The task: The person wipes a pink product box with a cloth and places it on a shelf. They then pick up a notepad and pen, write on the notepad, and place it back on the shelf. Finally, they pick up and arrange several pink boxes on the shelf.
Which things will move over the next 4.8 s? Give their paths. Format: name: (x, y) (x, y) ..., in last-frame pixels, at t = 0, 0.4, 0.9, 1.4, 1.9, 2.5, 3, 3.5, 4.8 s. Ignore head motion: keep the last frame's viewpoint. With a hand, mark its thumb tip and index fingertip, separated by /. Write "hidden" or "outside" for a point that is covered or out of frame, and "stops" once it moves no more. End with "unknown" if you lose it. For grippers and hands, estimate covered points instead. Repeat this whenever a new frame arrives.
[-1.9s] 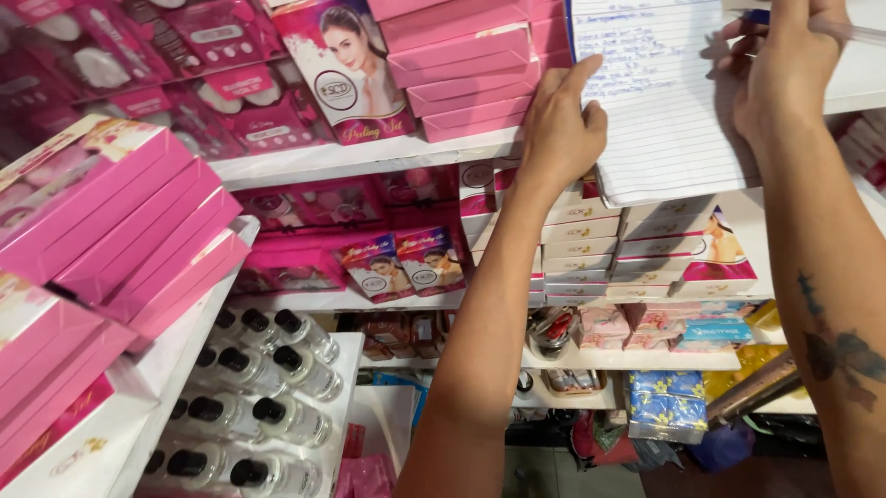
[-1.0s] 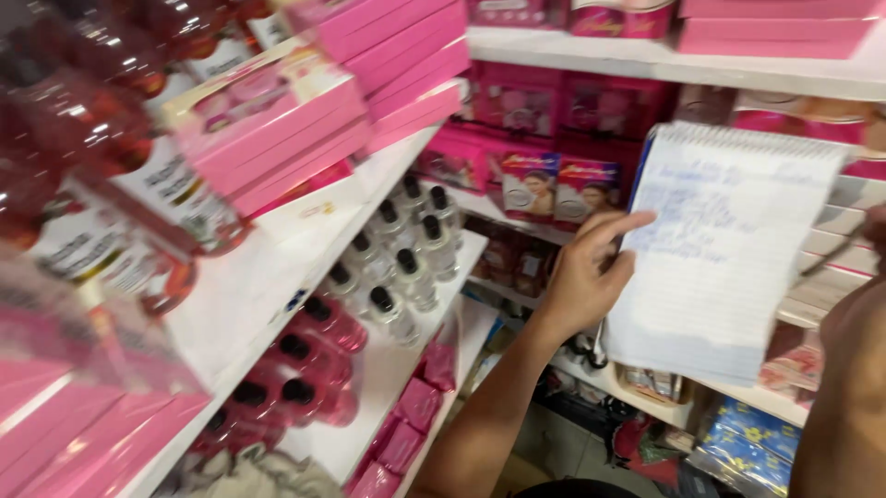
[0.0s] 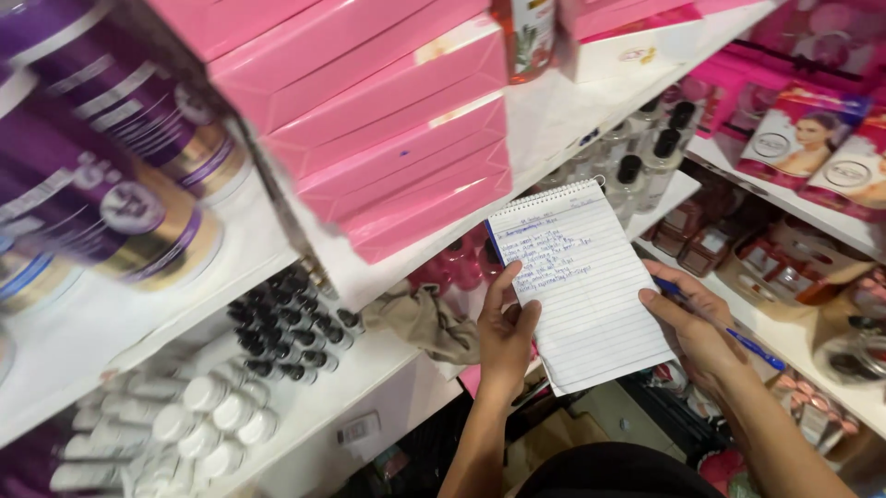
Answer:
spiral notepad: (581, 286) (462, 314) (462, 315) (470, 292) (466, 292) (533, 243) (609, 217) (611, 201) (574, 190)
blue ballpoint pen: (720, 326) (583, 335) (577, 327) (576, 305) (578, 301) (652, 274) (735, 271) (730, 241) hidden
left hand: (536, 306)/(518, 265) (434, 342)/(408, 304) (438, 350)/(408, 314) (448, 320)/(423, 294) (415, 329)/(411, 311) (463, 318)/(422, 302) (489, 302)/(453, 287) (508, 301)/(457, 286) (564, 234)/(535, 189)
right hand: (643, 295)/(638, 269) (527, 311)/(521, 285) (519, 307)/(511, 281) (522, 293)/(515, 269) (521, 289)/(514, 265) (591, 255)/(587, 231) (671, 242)/(670, 215) (665, 217)/(662, 195) (596, 165)/(593, 157)

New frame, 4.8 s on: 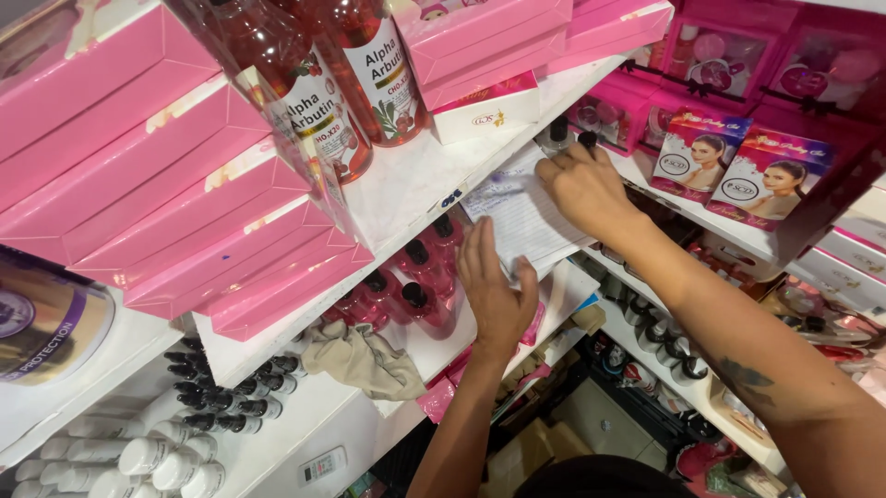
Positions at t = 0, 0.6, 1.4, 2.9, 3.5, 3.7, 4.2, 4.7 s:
spiral notepad: (530, 219) (537, 232) (545, 200) (583, 195) stops
left hand: (526, 262)/(492, 219) (521, 211)/(500, 179) (565, 199)/(549, 163) outside outside outside outside outside
right hand: (553, 183)/(550, 175) (519, 199)/(518, 177) (603, 186)/(614, 150) outside outside outside outside outside

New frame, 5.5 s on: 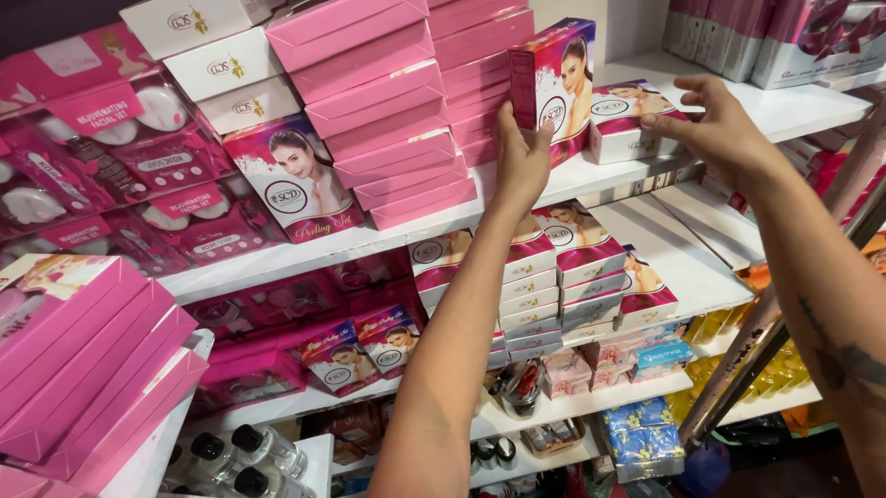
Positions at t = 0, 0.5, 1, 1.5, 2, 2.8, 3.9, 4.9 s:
pink SCD Peeling Set box: (556, 94) (539, 100) (521, 104) (519, 103) (552, 100) (605, 58) (575, 56) (579, 55)
pink SCD Peeling Set box: (637, 118) (618, 120) (617, 114) (606, 133) (647, 125) (669, 35) (647, 39) (646, 42)
left hand: (550, 120)/(509, 96) (521, 128)/(483, 102) (506, 133)/(467, 102) (509, 129)/(467, 102) (548, 134)/(493, 97) (598, 93)/(558, 50) (572, 84)/(537, 55) (597, 106)/(564, 53)
right hand: (652, 116)/(681, 86) (598, 142)/(630, 120) (598, 148)/(648, 81) (608, 124)/(653, 86) (667, 111)/(674, 88) (663, 63)/(674, 21) (663, 53)/(676, 49) (623, 85)/(643, 42)

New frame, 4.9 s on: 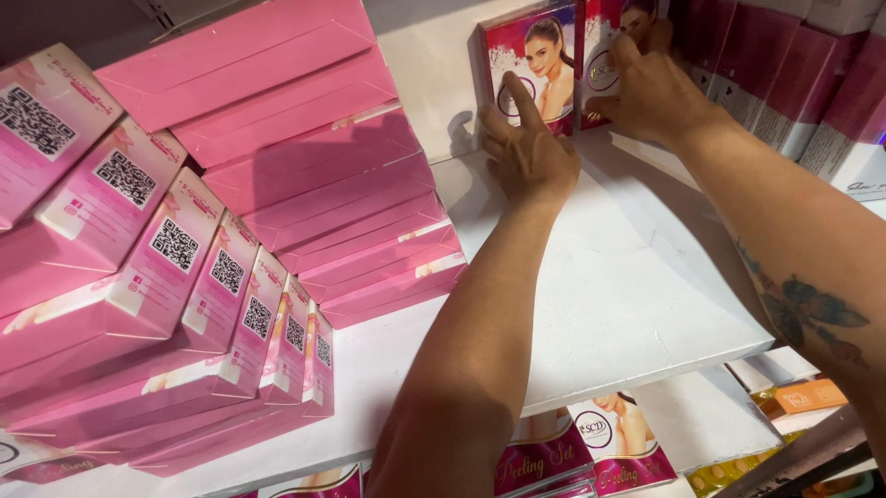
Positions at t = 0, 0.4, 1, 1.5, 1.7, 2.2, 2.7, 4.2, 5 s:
pink SCD Peeling Set box: (529, 73) (543, 72) (550, 51) (533, 82) stops
pink SCD Peeling Set box: (619, 58) (631, 54) (643, 31) (599, 86) stops
pink SCD Peeling Set box: (287, 497) (287, 497) (287, 497) (287, 497) (287, 497) (287, 497) (344, 415) outside (519, 111)
pink SCD Peeling Set box: outside outside outside outside outside outside (376, 472) outside (641, 112)
left hand: (558, 143)/(505, 73) (568, 134)/(515, 74) (583, 131)/(534, 83) (612, 188)/(574, 115) (589, 212)/(541, 141) (379, 445)/(365, 401) (326, 407)/(351, 411) outside/(401, 478) (527, 160)/(471, 120)
right hand: (593, 112)/(617, 53) (600, 107)/(613, 47) (595, 162)/(586, 129) (589, 172)/(598, 109) (586, 188)/(579, 128) (468, 436)/(467, 403) (452, 445)/(404, 387) outside/(553, 437) (628, 187)/(678, 91)

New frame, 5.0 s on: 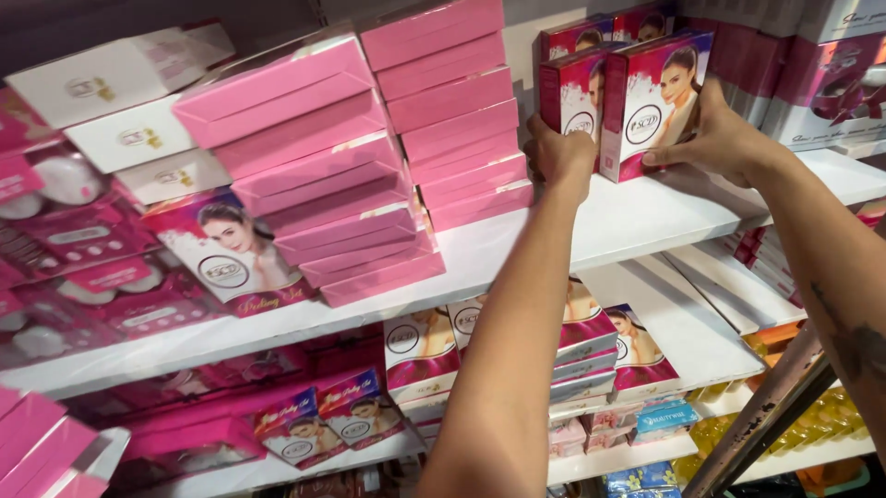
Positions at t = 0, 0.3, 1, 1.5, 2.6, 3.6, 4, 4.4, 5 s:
pink SCD Peeling Set box: (574, 104) (568, 86) (575, 93) (572, 96) (589, 85) (557, 138) stops
pink SCD Peeling Set box: (658, 105) (654, 81) (654, 80) (657, 75) (662, 71) (615, 133) stops
pink SCD Peeling Set box: (421, 353) (421, 353) (421, 353) (421, 353) (421, 353) (421, 353) (421, 353) (407, 335) (398, 374)
left hand: (575, 141)/(533, 114) (574, 131)/(519, 108) (562, 124)/(534, 113) (556, 127)/(529, 115) (598, 124)/(532, 94) (584, 256)/(555, 211) (426, 363)/(421, 337) (385, 369)/(406, 375) (373, 380)/(385, 373)
right hand: (647, 161)/(683, 96) (641, 134)/(688, 79) (611, 140)/(643, 116) (624, 121)/(642, 119) (623, 143)/(647, 109) (590, 268)/(583, 234) (471, 395)/(454, 350) (433, 394)/(414, 358) (495, 381)/(476, 315)

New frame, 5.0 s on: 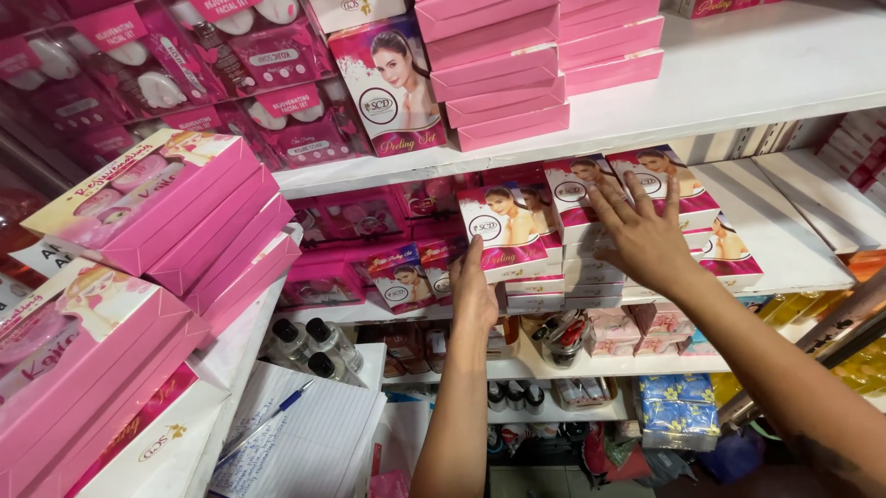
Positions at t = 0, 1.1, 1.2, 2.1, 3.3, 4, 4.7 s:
pink SCD Peeling Set box: (508, 231) (534, 275) (544, 269) outside outside outside outside
pink SCD Peeling Set box: (581, 194) (586, 256) (595, 247) outside outside outside outside
left hand: (478, 240)/(485, 240) (529, 270)/(537, 263) (548, 265)/(541, 259) (772, 1)/outside (726, 0)/outside (746, 35)/outside (756, 47)/(703, 4)
right hand: (593, 256)/(591, 190) (622, 329)/(614, 281) (640, 334)/(627, 285) (816, 55)/outside (768, 40)/(821, 44) (768, 55)/(826, 24) (781, 76)/(799, 66)

